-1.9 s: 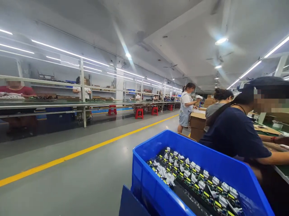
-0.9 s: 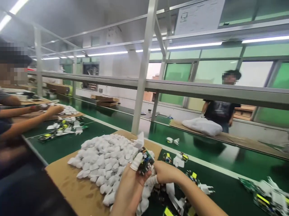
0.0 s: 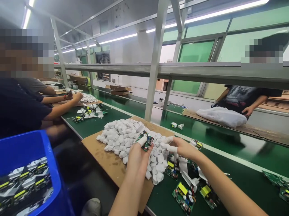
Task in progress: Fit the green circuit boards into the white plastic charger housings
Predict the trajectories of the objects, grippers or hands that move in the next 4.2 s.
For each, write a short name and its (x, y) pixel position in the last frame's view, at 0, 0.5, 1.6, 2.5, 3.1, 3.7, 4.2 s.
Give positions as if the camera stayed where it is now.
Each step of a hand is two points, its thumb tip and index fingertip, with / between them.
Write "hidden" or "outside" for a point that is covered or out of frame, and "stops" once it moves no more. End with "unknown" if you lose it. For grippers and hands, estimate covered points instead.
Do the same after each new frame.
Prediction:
green circuit board with white plug: (146, 140) (144, 140) (145, 142) (164, 154) (168, 155) (162, 154) (147, 140)
left hand: (145, 140)/(143, 133) (143, 139)/(141, 133) (144, 139)/(142, 135) (164, 140)/(166, 144) (169, 140)/(174, 147) (159, 136)/(162, 143) (139, 135)/(144, 131)
right hand: (166, 148)/(165, 146) (169, 154)/(164, 153) (162, 145)/(166, 149) (167, 144)/(164, 142) (170, 135)/(165, 135) (177, 127)/(175, 135) (167, 141)/(164, 132)

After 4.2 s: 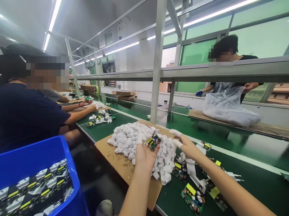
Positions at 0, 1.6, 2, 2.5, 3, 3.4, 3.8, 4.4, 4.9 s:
green circuit board with white plug: (154, 141) (111, 138) (137, 139) (141, 136) (163, 144) (181, 151) (182, 153) (180, 145) (175, 147)
left hand: (145, 136)/(150, 133) (117, 144)/(129, 139) (132, 142)/(137, 135) (136, 138)/(141, 131) (187, 142)/(185, 139) (185, 148)/(178, 138) (186, 152)/(178, 142) (189, 152)/(184, 144) (182, 151)/(176, 143)

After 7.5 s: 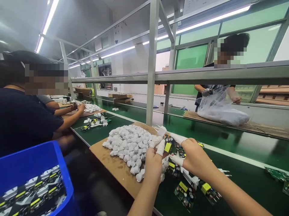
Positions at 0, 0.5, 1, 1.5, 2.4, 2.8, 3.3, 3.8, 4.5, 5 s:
green circuit board with white plug: (169, 146) (181, 157) (177, 149) (171, 150) (198, 129) (211, 142) (198, 142) stops
green circuit board with yellow transformer: (185, 194) (185, 194) (185, 194) (185, 194) (185, 194) (185, 194) (185, 194) (185, 194) (185, 194) (191, 188)
left hand: (165, 142)/(163, 136) (171, 162)/(172, 147) (170, 149)/(168, 139) (167, 147)/(168, 143) (166, 143)/(170, 143) (176, 145)/(181, 150) (186, 151)/(190, 153) (208, 179)/(215, 179) (226, 215)/(224, 211) (191, 184)/(196, 184)
right hand: (175, 154)/(174, 147) (183, 165)/(173, 140) (179, 156)/(174, 134) (177, 155)/(170, 136) (197, 133)/(200, 126) (213, 143)/(217, 142) (208, 146)/(208, 143) (213, 145)/(214, 143) (212, 152)/(213, 150) (212, 152)/(213, 150)

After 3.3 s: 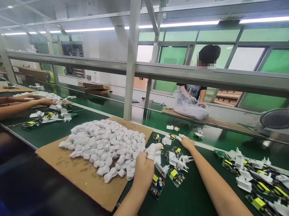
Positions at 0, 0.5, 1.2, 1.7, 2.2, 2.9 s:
green circuit board with yellow transformer: (156, 185) (156, 185) (156, 185) (162, 179) (167, 174) (170, 183)
left hand: (158, 146)/(162, 147) (175, 170)/(181, 168) (187, 198)/(186, 193) (161, 176)/(165, 175) (171, 170)/(167, 160) (171, 174)/(171, 164)
right hand: (179, 138)/(179, 136) (183, 138)/(183, 136) (181, 143)/(182, 142) (181, 143)/(182, 142) (183, 140)/(181, 139) (144, 140)/(144, 139)

